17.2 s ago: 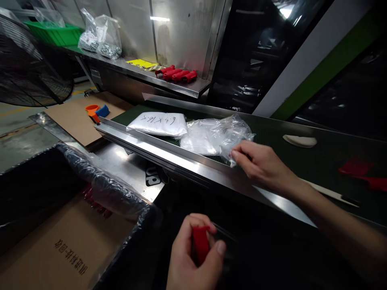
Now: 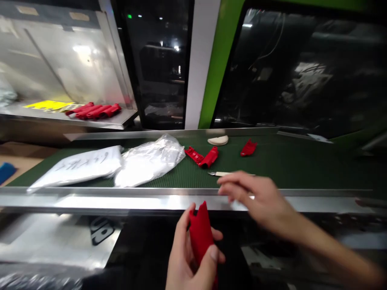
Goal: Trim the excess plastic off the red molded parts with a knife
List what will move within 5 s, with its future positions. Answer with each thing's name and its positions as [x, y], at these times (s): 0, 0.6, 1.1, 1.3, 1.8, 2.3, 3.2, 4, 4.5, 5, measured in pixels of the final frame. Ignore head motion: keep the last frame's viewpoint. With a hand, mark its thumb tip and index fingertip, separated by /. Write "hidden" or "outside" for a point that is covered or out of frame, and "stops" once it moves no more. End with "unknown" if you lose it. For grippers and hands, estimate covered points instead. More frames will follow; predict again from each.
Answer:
white-handled trimming knife: [225, 174] [239, 174] [211, 263] [207, 269] [208, 270] [211, 270] outside [222, 281] [221, 265] [228, 250]
right hand: [225, 194]/[217, 188] [235, 182]/[226, 175] [234, 278]/[209, 264] [232, 283]/[208, 268] [233, 284]/[210, 271] [237, 287]/[212, 273] outside unknown

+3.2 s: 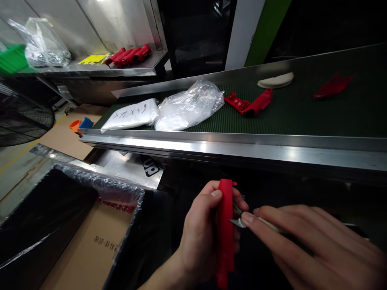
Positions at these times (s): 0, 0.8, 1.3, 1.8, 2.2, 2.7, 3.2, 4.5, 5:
white-handled trimming knife: [263, 223] [265, 203] [267, 191] [280, 180] [273, 188] [263, 185] [260, 195] [281, 197] [281, 198]
red molded plastic part: [226, 231] [215, 202] [232, 228] [228, 225] [225, 221] [229, 224] [231, 223] [234, 229] [240, 226]
left hand: [219, 188]/[235, 195] [208, 166]/[223, 170] [224, 185]/[239, 196] [256, 214]/[238, 207] [255, 207]/[234, 204] [256, 218]/[240, 208] [255, 221]/[245, 209] [254, 232]/[252, 223] [257, 232]/[257, 224]

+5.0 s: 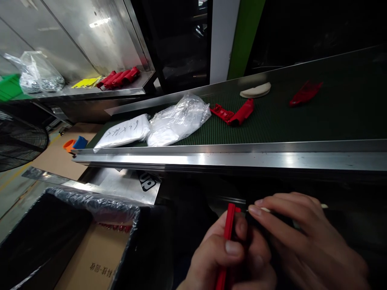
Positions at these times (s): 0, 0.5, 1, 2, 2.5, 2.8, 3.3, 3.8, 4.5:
white-handled trimming knife: [266, 210] [276, 186] [299, 116] hidden [286, 241] [239, 199] [232, 203] [250, 206] [253, 219]
red molded plastic part: [227, 245] [217, 231] [210, 142] [207, 132] stops
red molded plastic part: [305, 93] [305, 93] [305, 93] [331, 153] [210, 221] [218, 243] [217, 252] stops
left hand: [240, 252]/[242, 242] [226, 222]/[231, 223] [217, 143]/[225, 122] [267, 174]/[254, 130] [207, 187]/[208, 191] [213, 203]/[220, 204] [208, 211]/[222, 218] [209, 211]/[223, 220] [207, 208]/[219, 218]
right hand: [271, 231]/[251, 218] [276, 193]/[274, 173] [286, 114]/[278, 111] [336, 150]/[333, 127] [264, 225]/[243, 204] [254, 210]/[230, 193] [253, 216]/[227, 202] [255, 218]/[228, 206] [256, 232]/[229, 217]

